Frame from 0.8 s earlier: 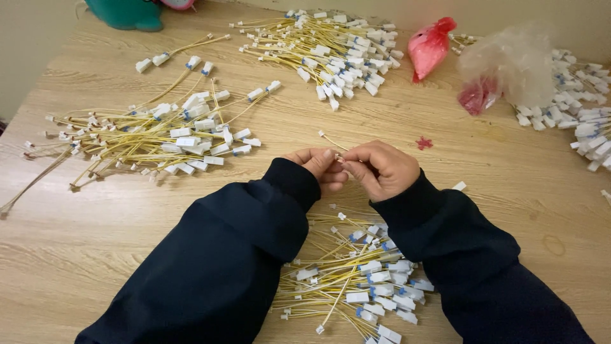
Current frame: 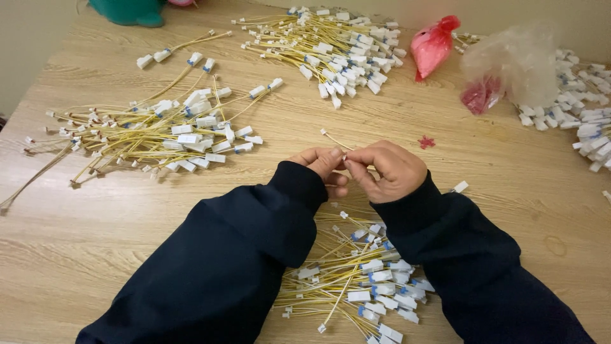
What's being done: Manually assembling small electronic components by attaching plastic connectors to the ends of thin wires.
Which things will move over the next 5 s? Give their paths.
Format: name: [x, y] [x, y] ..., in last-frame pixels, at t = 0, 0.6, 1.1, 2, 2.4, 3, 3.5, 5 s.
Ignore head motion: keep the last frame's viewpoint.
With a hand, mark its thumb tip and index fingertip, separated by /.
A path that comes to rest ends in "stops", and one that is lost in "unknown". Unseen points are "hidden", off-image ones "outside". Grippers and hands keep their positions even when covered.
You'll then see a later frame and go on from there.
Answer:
yellow wire with white connectors: [370, 166] [373, 166] [377, 165] [374, 167] [370, 160] [354, 151] [351, 160] [351, 156]
left hand: [341, 150]/[340, 159] [341, 149]/[342, 158] [347, 155]/[346, 161] [342, 158]/[343, 165] [332, 149]/[339, 159] [312, 134]/[322, 144] [324, 142]/[323, 136] [342, 163]/[341, 159]
right hand: [348, 157]/[344, 156] [351, 158]/[348, 153] [356, 162]/[354, 153] [348, 165]/[349, 156] [356, 157]/[353, 145] [370, 157]/[369, 153] [357, 213]/[361, 214] [395, 160]/[391, 153]

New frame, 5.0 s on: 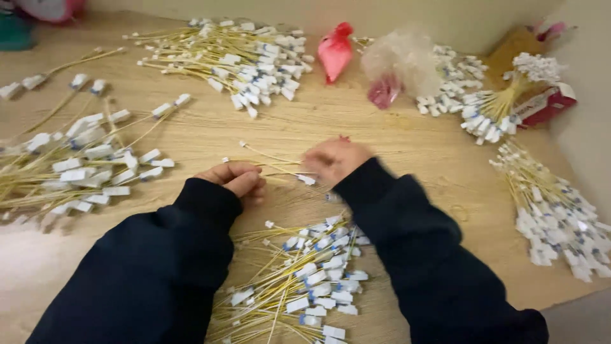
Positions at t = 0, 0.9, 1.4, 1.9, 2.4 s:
right hand: [310, 163]/[306, 156] [351, 132]/[349, 129] [352, 130]/[353, 131] [360, 135]/[356, 130] [351, 134]/[348, 127]

